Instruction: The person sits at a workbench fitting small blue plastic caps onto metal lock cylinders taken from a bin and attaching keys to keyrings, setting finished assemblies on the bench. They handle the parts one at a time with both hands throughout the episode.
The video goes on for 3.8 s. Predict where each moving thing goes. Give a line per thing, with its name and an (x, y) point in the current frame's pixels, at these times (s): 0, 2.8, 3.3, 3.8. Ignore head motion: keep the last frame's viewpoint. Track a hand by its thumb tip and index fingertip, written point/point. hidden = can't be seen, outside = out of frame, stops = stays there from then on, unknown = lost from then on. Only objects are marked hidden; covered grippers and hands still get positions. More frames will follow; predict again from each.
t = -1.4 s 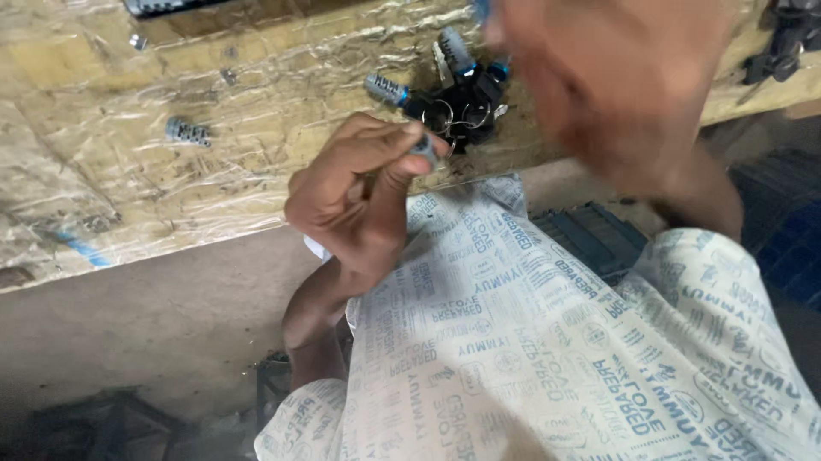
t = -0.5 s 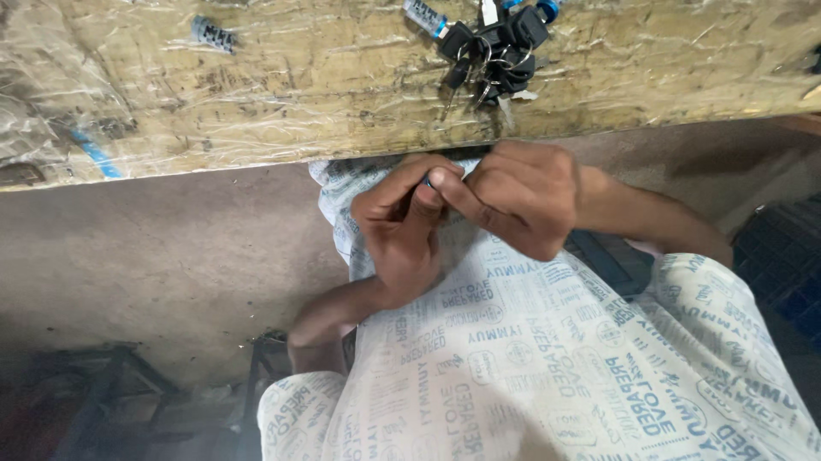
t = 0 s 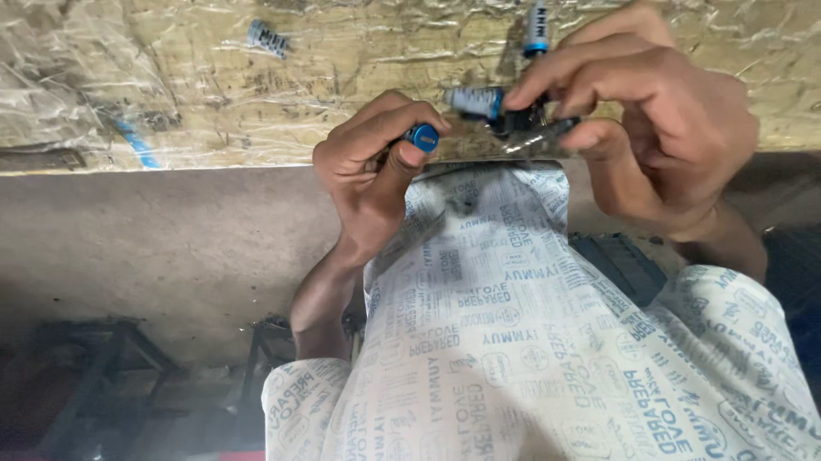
bunch of black-headed keys with lock cylinders: (523, 113) (572, 7) stops
grey lock cylinder: (413, 136) (514, 102) stops
blue plastic cap: (426, 137) hidden (519, 87) (519, 87)
left hand: (424, 148)/(439, 119) (499, 80)/(507, 70) (474, 53)/(478, 46) (479, 34)/(492, 29)
right hand: (513, 131)/(524, 103) outside unknown

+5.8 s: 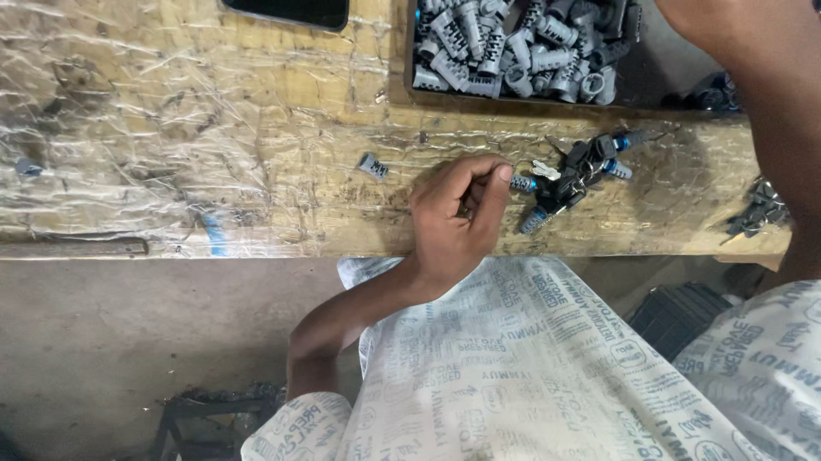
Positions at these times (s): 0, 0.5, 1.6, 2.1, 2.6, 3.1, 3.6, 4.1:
grey lock cylinder: hidden hidden hidden hidden hidden (559, 213) (543, 216) (542, 229)
small thin metal piece: hidden (497, 160) (522, 181) (497, 173) (473, 164) (558, 217) (546, 215) (536, 213)
left hand: (506, 171)/(507, 168) (489, 166)/(498, 168) (513, 194)/(525, 184) (483, 168)/(483, 159) (466, 168)/(483, 175) (540, 202)/(542, 227) (526, 206)/(522, 214) (528, 220)/(520, 228)

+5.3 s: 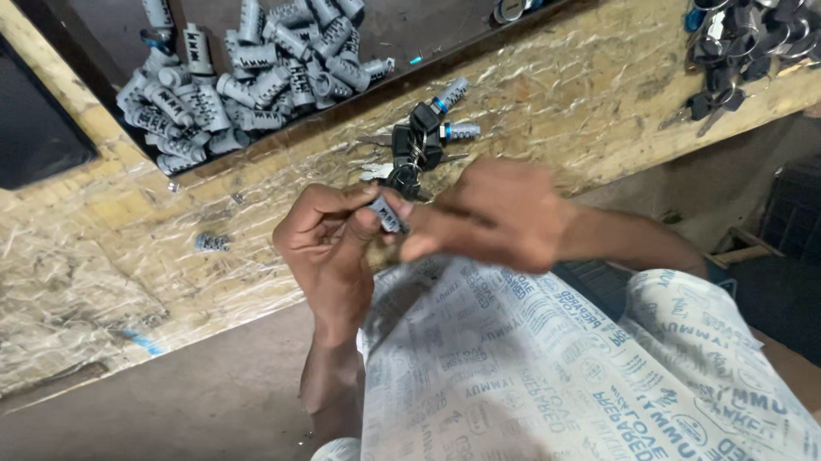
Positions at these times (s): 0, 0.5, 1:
grey lock cylinder: (386, 214) (331, 209) (396, 233)
left hand: (372, 209)/(367, 206) (321, 212)/(315, 202) (399, 237)/(386, 228)
right hand: (413, 231)/(425, 189) (507, 37)/(520, 10) (475, 156)/(482, 133)

